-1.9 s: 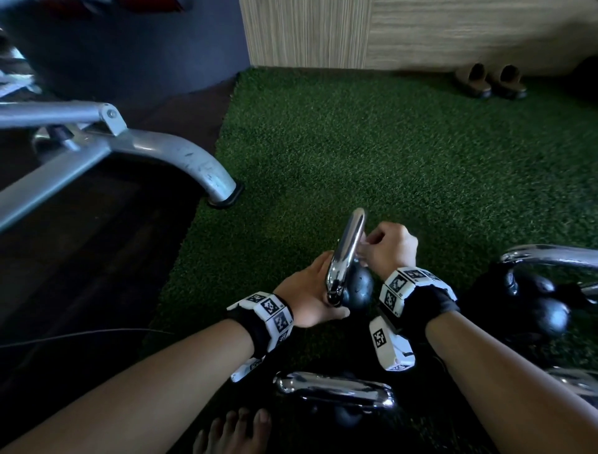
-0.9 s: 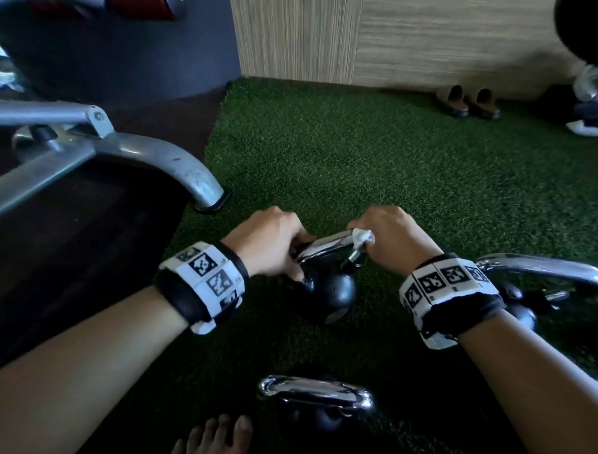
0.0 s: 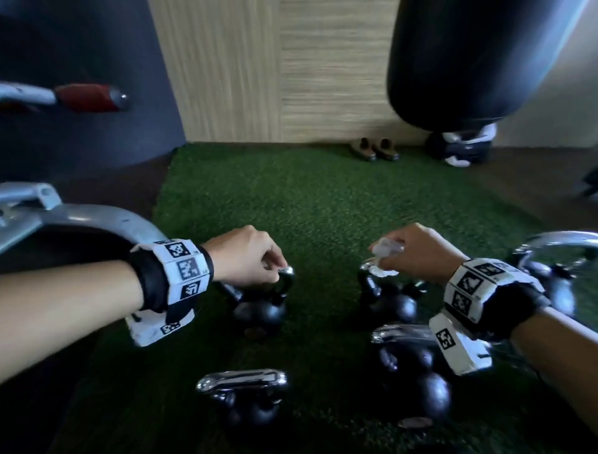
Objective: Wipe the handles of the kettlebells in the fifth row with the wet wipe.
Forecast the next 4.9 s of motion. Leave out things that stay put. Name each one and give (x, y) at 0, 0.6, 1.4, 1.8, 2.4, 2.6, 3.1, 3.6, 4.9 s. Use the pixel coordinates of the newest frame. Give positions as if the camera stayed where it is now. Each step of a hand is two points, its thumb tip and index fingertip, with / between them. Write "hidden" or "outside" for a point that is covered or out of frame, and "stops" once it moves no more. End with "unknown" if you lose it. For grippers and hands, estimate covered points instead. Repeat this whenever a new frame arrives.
white wet wipe: (385, 255) (453, 253) (449, 242) (410, 255) (418, 259) (426, 259) (448, 269) (437, 295) (403, 247)
left hand: (276, 274)/(284, 268) (354, 303)/(341, 287) (374, 315)/(352, 290) (394, 309)/(368, 296) (397, 312)/(370, 292) (397, 312)/(369, 295) (394, 313)/(375, 299) (394, 313)/(376, 293) (400, 243)/(403, 234)
right hand: (379, 264)/(386, 260) (452, 261)/(436, 238) (448, 248)/(441, 236) (413, 255)/(406, 249) (430, 256)/(422, 262) (436, 252)/(436, 261) (446, 273)/(441, 265) (433, 296)/(431, 289) (437, 251)/(431, 239)

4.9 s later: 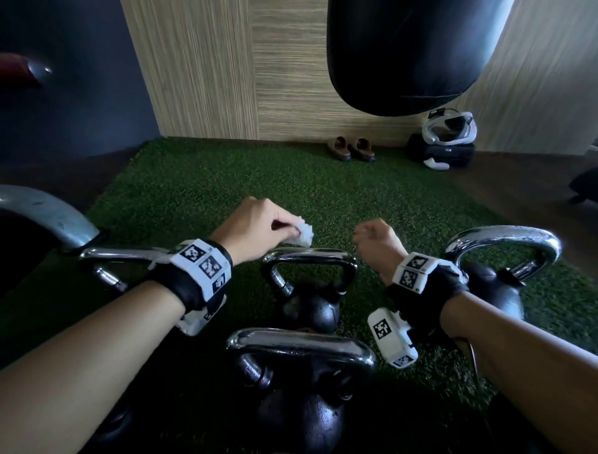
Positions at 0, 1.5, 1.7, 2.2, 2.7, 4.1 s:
white wet wipe: (301, 235) (272, 285) (274, 272) (299, 255) (303, 253) (299, 313)
left hand: (297, 229)/(303, 219) (276, 283)/(276, 282) (278, 269)/(273, 278) (302, 263)/(298, 267) (307, 257)/(303, 252) (298, 317)/(301, 307)
right hand: (357, 245)/(354, 231) (325, 305)/(333, 291) (334, 319)/(343, 309) (317, 295)/(324, 277) (308, 295)/(319, 280) (308, 298)/(312, 285)

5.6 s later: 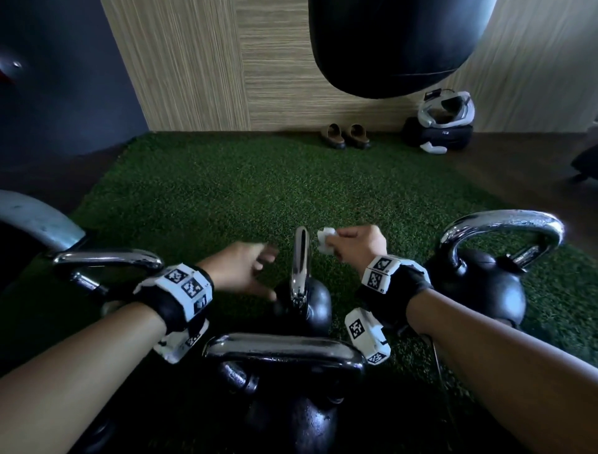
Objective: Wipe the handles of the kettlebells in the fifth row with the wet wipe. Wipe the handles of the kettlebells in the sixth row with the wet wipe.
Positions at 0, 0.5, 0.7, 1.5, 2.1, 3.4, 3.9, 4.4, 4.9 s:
white wet wipe: (326, 240) (312, 243) (313, 249) (297, 232) (301, 282) (308, 251) (311, 241) (290, 245) (319, 241)
left hand: (275, 301)/(278, 252) (315, 327)/(317, 294) (311, 323)/(312, 291) (309, 301)/(301, 288) (306, 306)/(313, 287) (308, 317)/(314, 268) (301, 323)/(293, 299) (311, 324)/(297, 299) (276, 307)/(291, 287)
right hand: (323, 235)/(327, 241) (311, 237)/(308, 239) (313, 244)/(311, 241) (303, 236)/(299, 226) (307, 278)/(297, 270) (302, 259)/(301, 252) (303, 249)/(310, 242) (309, 239)/(313, 244) (324, 243)/(323, 238)

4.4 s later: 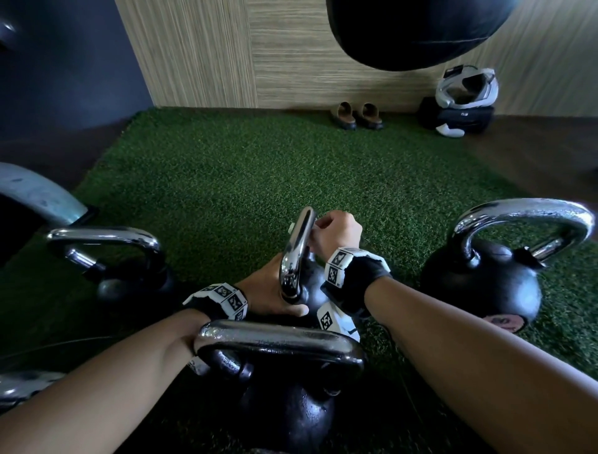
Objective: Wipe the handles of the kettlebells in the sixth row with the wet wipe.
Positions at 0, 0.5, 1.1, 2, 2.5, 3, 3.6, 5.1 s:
white wet wipe: (292, 228) (323, 225) (324, 218) (345, 239) (282, 328) (321, 341) (371, 372) (263, 342)
small black kettlebell with chrome handle: (301, 274) (301, 273) (301, 274) (287, 278) (274, 301) stops
left hand: (311, 312)/(298, 285) (275, 293)/(292, 273) (290, 281)/(272, 253) (233, 256)/(252, 220) (263, 408)/(264, 338) (269, 425)/(272, 346) (269, 426)/(271, 344) (261, 330)/(275, 298)
right hand: (313, 223)/(317, 229) (329, 228)/(328, 223) (320, 227)/(307, 216) (337, 250)/(330, 234) (272, 340)/(269, 314) (320, 344)/(312, 326) (366, 389)/(366, 360) (303, 342)/(334, 313)

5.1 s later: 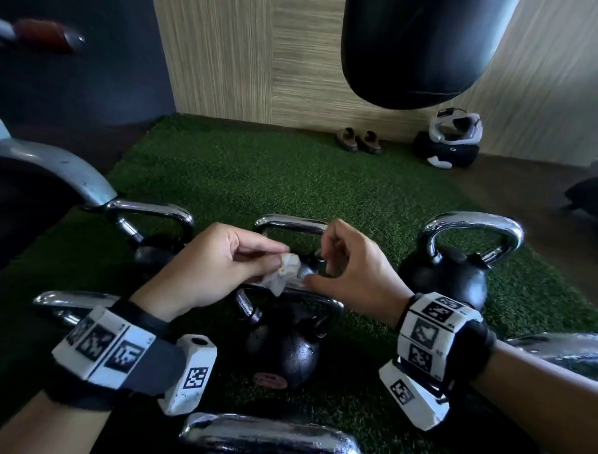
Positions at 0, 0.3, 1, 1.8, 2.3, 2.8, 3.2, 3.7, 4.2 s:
white wet wipe: (281, 272) (288, 278) (231, 275) (235, 311) (271, 278) (278, 277) (277, 259) (281, 292) (281, 335)
medium black kettlebell with chrome handle: (285, 335) (285, 335) (285, 331) (284, 330) (286, 320) (289, 322) stops
left hand: (282, 262)/(291, 247) (292, 274)/(298, 261) (230, 272)/(233, 259) (237, 317)/(242, 309) (273, 280)/(272, 278) (280, 277)/(278, 284) (279, 263)/(285, 260) (281, 295)/(275, 293) (280, 344)/(272, 333)
right hand: (305, 279)/(328, 261) (335, 336)/(330, 310) (300, 346)/(308, 319) (305, 351)/(308, 320) (312, 362)/(311, 366) (287, 324)/(291, 299) stops

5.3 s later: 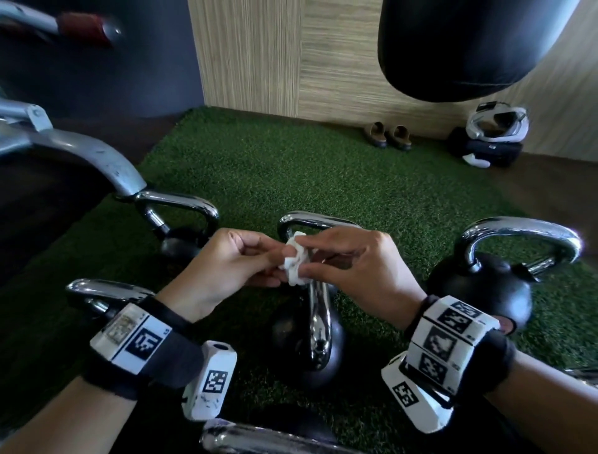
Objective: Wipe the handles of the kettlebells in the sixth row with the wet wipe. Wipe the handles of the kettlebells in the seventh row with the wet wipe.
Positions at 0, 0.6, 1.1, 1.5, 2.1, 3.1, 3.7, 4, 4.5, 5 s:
white wet wipe: (296, 259) (341, 264) (326, 273) (326, 255) (319, 252) (313, 332) (314, 346) (318, 336) (306, 296) (324, 287)
medium black kettlebell with chrome handle: (311, 335) (311, 335) (317, 319) (319, 315) (316, 313) (311, 314) (315, 325) (314, 322) stops
left hand: (287, 254)/(290, 257) (286, 341)/(301, 276) (329, 366)/(314, 288) (325, 363)/(323, 296) (315, 353)/(323, 295) (312, 351)/(313, 316) (318, 367)/(329, 313) (318, 363)/(322, 309) (314, 363)/(315, 308) (318, 362)/(320, 290)
right hand: (301, 270)/(300, 238) (337, 263)/(340, 247) (317, 272)/(320, 261) (324, 258)/(324, 244) (325, 262)/(318, 247) (312, 330)/(308, 311) (304, 332)/(304, 332) (305, 329)/(291, 329) (312, 297)/(303, 290) (316, 282)/(326, 283)

